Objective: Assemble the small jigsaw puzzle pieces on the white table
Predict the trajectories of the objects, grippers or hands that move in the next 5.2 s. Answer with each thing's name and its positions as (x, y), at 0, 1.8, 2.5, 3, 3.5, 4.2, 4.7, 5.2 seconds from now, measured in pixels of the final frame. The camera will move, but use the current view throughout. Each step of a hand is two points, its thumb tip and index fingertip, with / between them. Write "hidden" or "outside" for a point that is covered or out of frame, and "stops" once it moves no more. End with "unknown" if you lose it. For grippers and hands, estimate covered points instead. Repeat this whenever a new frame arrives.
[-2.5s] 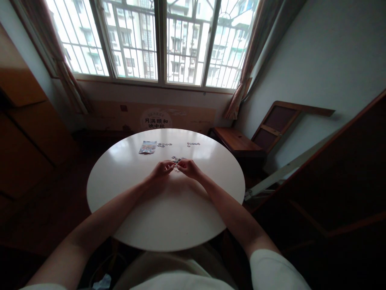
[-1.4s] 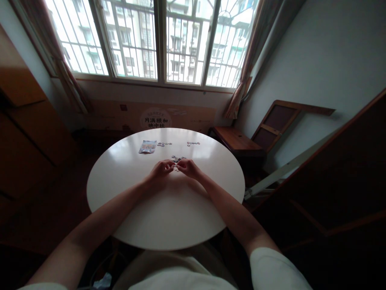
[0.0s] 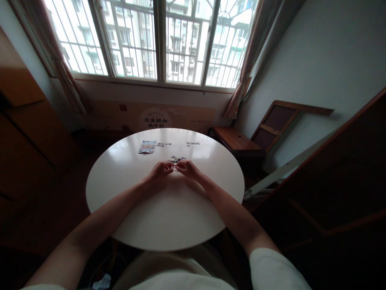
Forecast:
small jigsaw puzzle piece: (174, 166) (174, 166) (174, 165) (174, 165) (174, 165) (174, 163) (162, 160) (158, 159)
left hand: (172, 169)/(175, 168) (173, 169)/(175, 168) (173, 169)/(175, 169) (172, 169)/(174, 170) (172, 169)/(173, 171) (175, 167)/(176, 165) (162, 160)/(162, 158) (159, 161)/(158, 157)

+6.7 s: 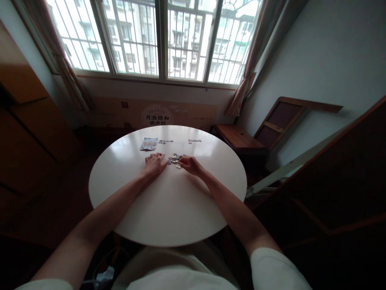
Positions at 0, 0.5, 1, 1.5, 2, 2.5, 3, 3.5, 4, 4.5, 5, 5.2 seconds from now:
small jigsaw puzzle piece: (162, 156) (165, 150) (166, 147) (166, 144) stops
right hand: (179, 163)/(178, 165) (179, 163)/(178, 165) (179, 162)/(178, 164) (180, 160)/(180, 161) (182, 159)/(181, 161) (187, 160)/(186, 160) (182, 166)/(180, 161) (178, 170)/(177, 162) (179, 170)/(177, 163) (179, 170)/(176, 165) (179, 166)/(178, 167) (179, 166)/(180, 167)

